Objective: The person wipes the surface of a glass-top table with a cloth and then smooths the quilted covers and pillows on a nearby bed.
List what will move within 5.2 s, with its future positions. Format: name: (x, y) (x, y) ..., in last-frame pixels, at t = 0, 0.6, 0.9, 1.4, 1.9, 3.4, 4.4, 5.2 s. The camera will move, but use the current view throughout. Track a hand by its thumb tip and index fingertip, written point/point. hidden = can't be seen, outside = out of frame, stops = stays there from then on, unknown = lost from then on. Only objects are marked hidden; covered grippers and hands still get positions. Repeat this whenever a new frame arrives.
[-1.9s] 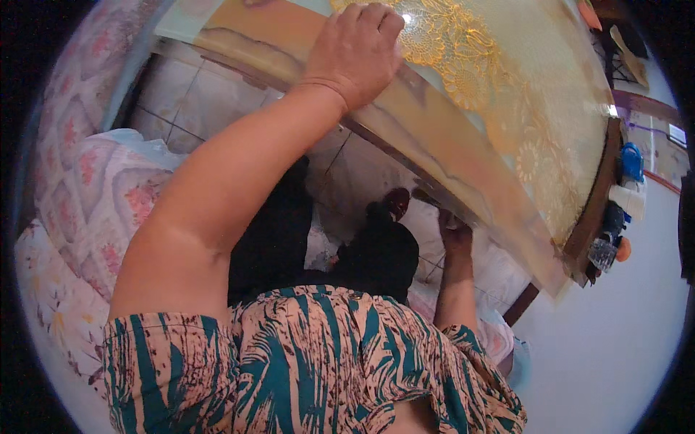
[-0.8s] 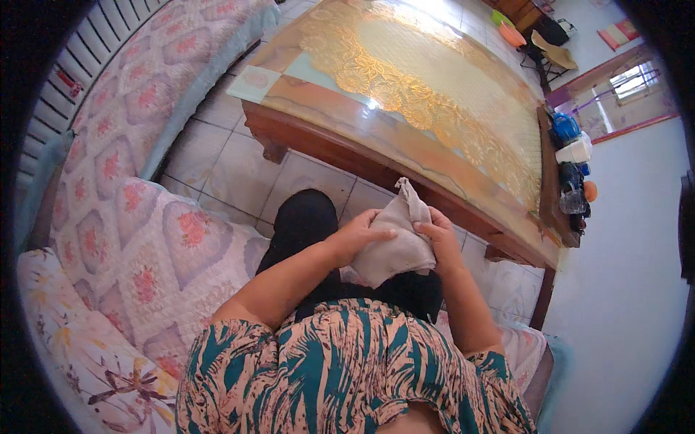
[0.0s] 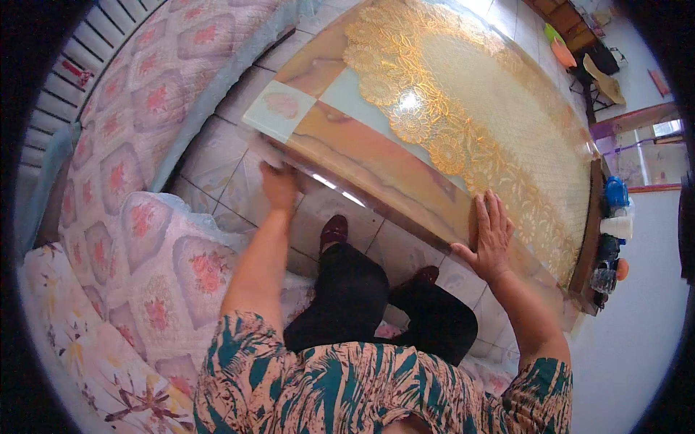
pale pinkish-gray cleaning cloth: (268, 154) (217, 176) (359, 97) (361, 125) (307, 95) (392, 84) (455, 67) (524, 143)
left hand: (290, 163)/(273, 160) (217, 176)/(212, 161) (328, 142)/(345, 105) (347, 181)/(353, 147) (330, 123)/(327, 90) (410, 113)/(419, 94) (476, 80)/(465, 64) (528, 175)/(536, 171)
right hand: (451, 245)/(481, 197) (448, 245)/(479, 199) (446, 240)/(474, 195) (439, 242)/(470, 196) (441, 245)/(472, 198) (438, 247)/(474, 200) (438, 253)/(471, 207) (439, 253)/(467, 212)

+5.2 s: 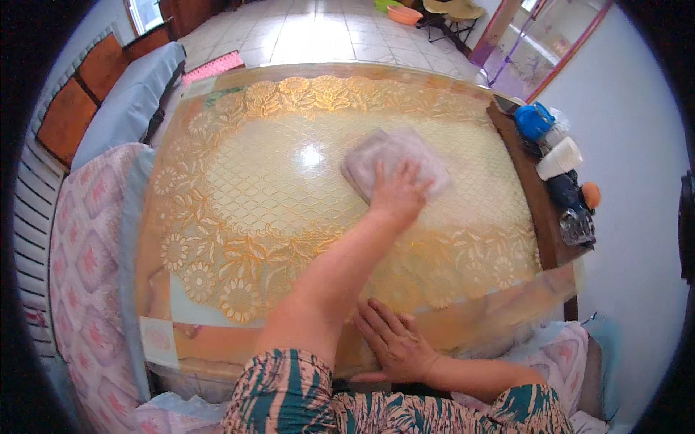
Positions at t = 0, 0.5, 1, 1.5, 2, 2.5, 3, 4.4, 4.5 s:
pale pinkish-gray cleaning cloth: (395, 165) (241, 256) (385, 297) (401, 297) (489, 264) (401, 231) (454, 271) (297, 217) (298, 203)
left hand: (421, 198)/(429, 181) (265, 281)/(259, 256) (396, 297)/(392, 272) (286, 298)/(264, 280) (293, 307)/(268, 290) (275, 309)/(261, 289) (277, 314)/(261, 295) (268, 331)/(252, 309) (269, 332)/(254, 310)
right hand: (357, 377)/(361, 318) (350, 353)/(356, 303) (416, 354)/(425, 330) (354, 335)/(385, 290) (460, 275)/(481, 253) (369, 267)/(379, 229) (440, 313)/(448, 284) (303, 257)/(293, 220) (305, 243)/(296, 207)

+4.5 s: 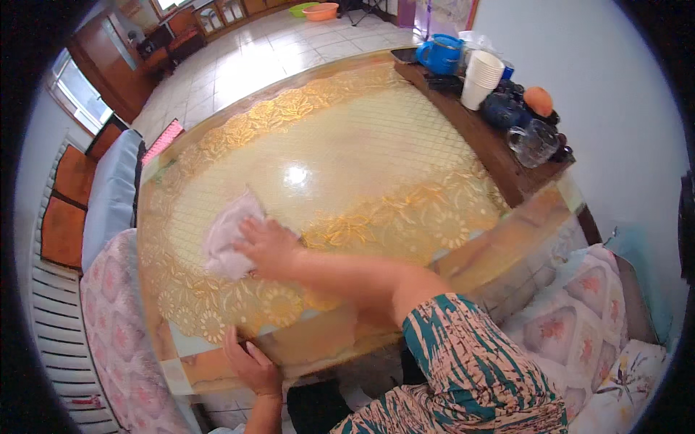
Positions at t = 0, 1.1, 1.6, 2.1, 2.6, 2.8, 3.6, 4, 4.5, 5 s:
pale pinkish-gray cleaning cloth: (239, 235) (487, 235) (402, 166) (252, 293) (390, 241) (371, 257) (426, 242) (527, 203) (422, 186) (377, 119)
left hand: (247, 346)/(231, 331) (246, 333)/(235, 320) (239, 348)/(230, 333) (250, 362)/(238, 347) (235, 325)/(225, 312) (293, 314)/(281, 299) (333, 270)/(322, 253) (328, 265)/(318, 253) (335, 264)/(325, 254) (342, 268)/(331, 258)
right hand: (257, 266)/(239, 239) (480, 275)/(487, 241) (401, 201)/(396, 163) (282, 313)/(254, 296) (410, 271)/(393, 247) (403, 280)/(378, 263) (459, 258)/(445, 241) (524, 231)/(532, 211) (415, 203)/(407, 182) (381, 137)/(381, 126)

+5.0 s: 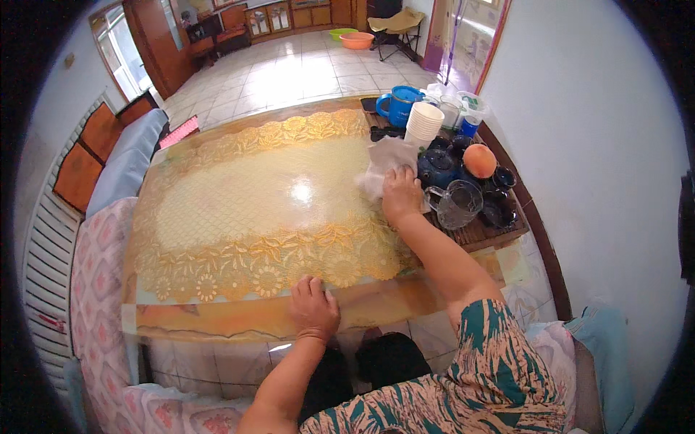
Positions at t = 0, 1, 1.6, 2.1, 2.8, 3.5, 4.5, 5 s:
pale pinkish-gray cleaning cloth: (389, 166) (418, 238) (544, 228) (522, 197) (499, 240) (450, 248) (496, 263) (518, 250)
right hand: (389, 184)/(391, 174) (429, 267)/(425, 245) (546, 247)/(554, 226) (522, 211)/(518, 196) (493, 258)/(496, 239) (441, 267)/(443, 252) (486, 292)/(490, 270) (510, 269)/(521, 248)

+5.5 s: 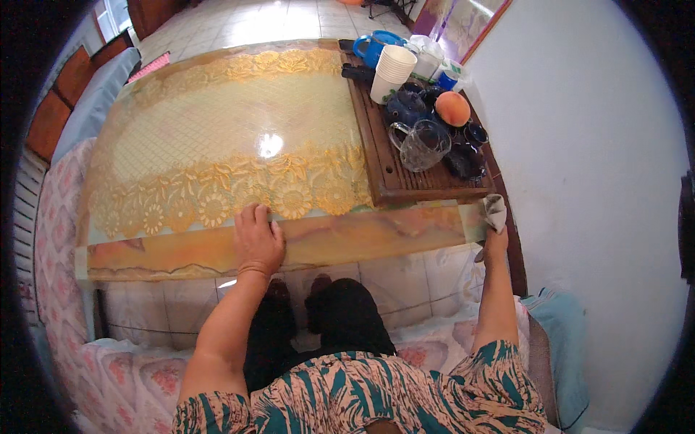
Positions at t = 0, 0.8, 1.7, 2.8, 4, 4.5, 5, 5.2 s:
pale pinkish-gray cleaning cloth: (494, 212) (376, 233) (284, 236) (304, 171) (307, 188) (184, 208) (348, 192) (341, 197)
left hand: (272, 224)/(265, 211) (274, 222)/(267, 210) (251, 226)/(250, 212) (326, 207)/(337, 177) (322, 228)/(335, 209) (207, 214)/(199, 199) (362, 238)/(374, 213) (329, 237)/(347, 214)
right hand: (488, 223)/(494, 216) (373, 261)/(369, 235) (294, 266)/(281, 238) (404, 268)/(400, 228) (418, 244)/(410, 209) (415, 238)/(409, 205) (411, 241)/(405, 208) (408, 242)/(402, 208)

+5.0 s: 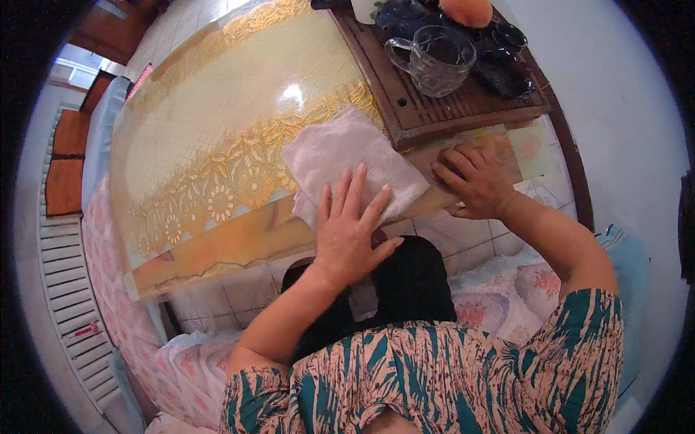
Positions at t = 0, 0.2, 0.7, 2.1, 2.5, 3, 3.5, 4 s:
pale pinkish-gray cleaning cloth: (350, 168) (344, 175) (324, 164) (176, 125) (296, 95) (351, 169) (362, 170) (434, 170)
left hand: (381, 224)/(391, 190) (341, 229)/(356, 197) (350, 213)/(352, 167) (200, 125)/(186, 117) (308, 146)/(319, 100) (384, 226)/(380, 178) (241, 192)/(229, 182) (237, 200)/(223, 190)
right hand: (454, 207)/(437, 167) (450, 209)/(433, 168) (452, 206)/(435, 166) (484, 238)/(469, 202) (475, 232)/(457, 192) (435, 200)/(425, 162) (336, 207)/(341, 170) (447, 195)/(444, 177)

